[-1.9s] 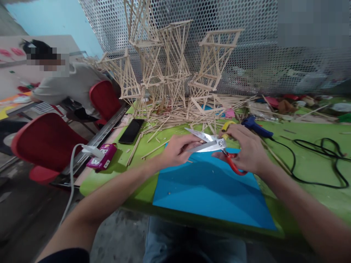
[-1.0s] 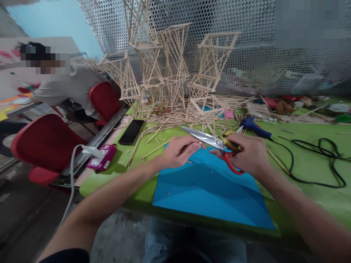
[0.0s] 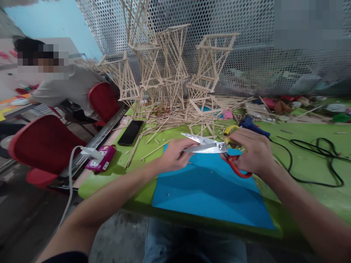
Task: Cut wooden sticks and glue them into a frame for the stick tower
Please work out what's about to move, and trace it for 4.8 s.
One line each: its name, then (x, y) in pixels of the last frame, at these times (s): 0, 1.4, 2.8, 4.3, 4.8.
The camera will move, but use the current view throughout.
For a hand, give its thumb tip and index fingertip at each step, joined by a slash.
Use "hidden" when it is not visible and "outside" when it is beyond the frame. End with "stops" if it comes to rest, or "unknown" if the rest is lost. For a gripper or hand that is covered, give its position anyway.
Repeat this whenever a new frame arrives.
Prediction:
left hand: (196, 148)/(197, 153) (197, 149)/(200, 147) (196, 148)/(201, 146) (196, 144)/(200, 143) (198, 146)/(198, 147)
right hand: (227, 152)/(229, 148) (211, 153)/(218, 140) (218, 151)/(231, 150) (211, 152)/(226, 147) (212, 150)/(231, 153)

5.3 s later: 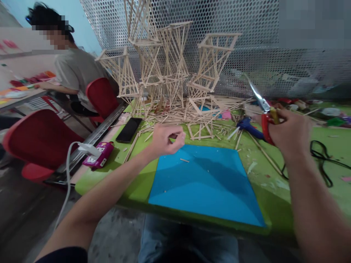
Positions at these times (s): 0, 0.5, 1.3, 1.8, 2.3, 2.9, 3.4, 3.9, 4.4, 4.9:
scissors with red and yellow handles: (261, 139) (289, 135) stops
thin wooden stick: (180, 136) (201, 138) (206, 136) (230, 126) (233, 122) (214, 121) (204, 124) (204, 124) (203, 123) (199, 124)
left hand: (187, 134)/(175, 144) (195, 141)/(203, 140) (203, 138)/(199, 131) (191, 127)/(189, 117) (194, 127)/(190, 127) (191, 137)/(186, 140) (193, 145)/(192, 141) stops

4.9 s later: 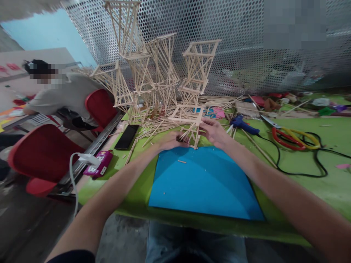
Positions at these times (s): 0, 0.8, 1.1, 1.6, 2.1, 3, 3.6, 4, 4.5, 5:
right hand: (197, 123)/(197, 123) (199, 116)/(201, 118) (199, 116)/(201, 121) (201, 116)/(203, 120) (203, 116)/(204, 120) (201, 116)/(205, 119) (201, 119)/(202, 120) (200, 119)/(202, 120) (200, 120)/(200, 120) (191, 140)/(193, 137)

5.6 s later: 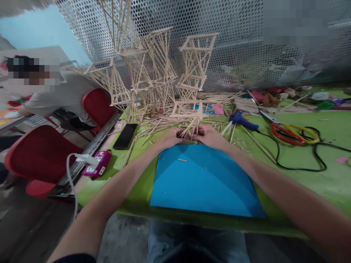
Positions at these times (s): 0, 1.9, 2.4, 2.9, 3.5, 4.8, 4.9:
small wooden stick frame: (188, 120) (189, 120) (189, 120) (188, 120) (191, 128) (188, 128) (188, 126)
left hand: (190, 141)/(190, 136) (193, 141)/(190, 137) (193, 141)/(190, 137) (191, 140)/(189, 133) (177, 148)/(176, 144) stops

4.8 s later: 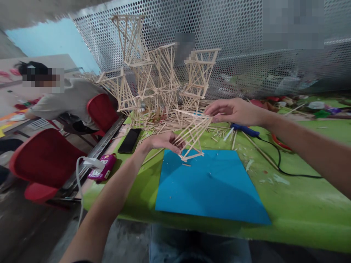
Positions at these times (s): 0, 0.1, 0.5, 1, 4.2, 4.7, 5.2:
blue hot glue gun: (243, 129) (243, 129) (243, 129) (243, 129) (241, 126) (245, 121) (251, 115)
small wooden stick frame: (192, 134) (192, 132) (194, 134) (199, 135) (186, 125) stops
left hand: (181, 155)/(179, 151) (183, 153)/(180, 151) (186, 154)/(185, 151) (189, 155)/(187, 153) (191, 143)/(189, 142) (190, 140)/(188, 141) (189, 140)/(187, 141)
right hand: (212, 122)/(207, 115) (209, 118)/(206, 110) (209, 118)/(212, 116) (214, 118)/(218, 112) (240, 131)/(245, 124) unknown

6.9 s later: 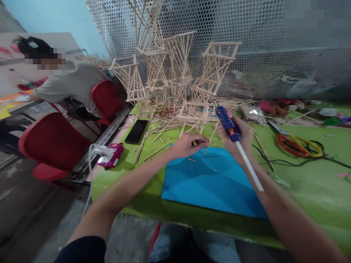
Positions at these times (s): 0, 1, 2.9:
blue hot glue gun: (227, 123) (218, 139) hidden
thin wooden stick: (212, 137) (200, 117) hidden
left hand: (209, 144)/(207, 145) (205, 131)/(198, 134) (197, 136)/(191, 130)
right hand: (219, 127)/(223, 129) (215, 139)/(216, 136) unknown

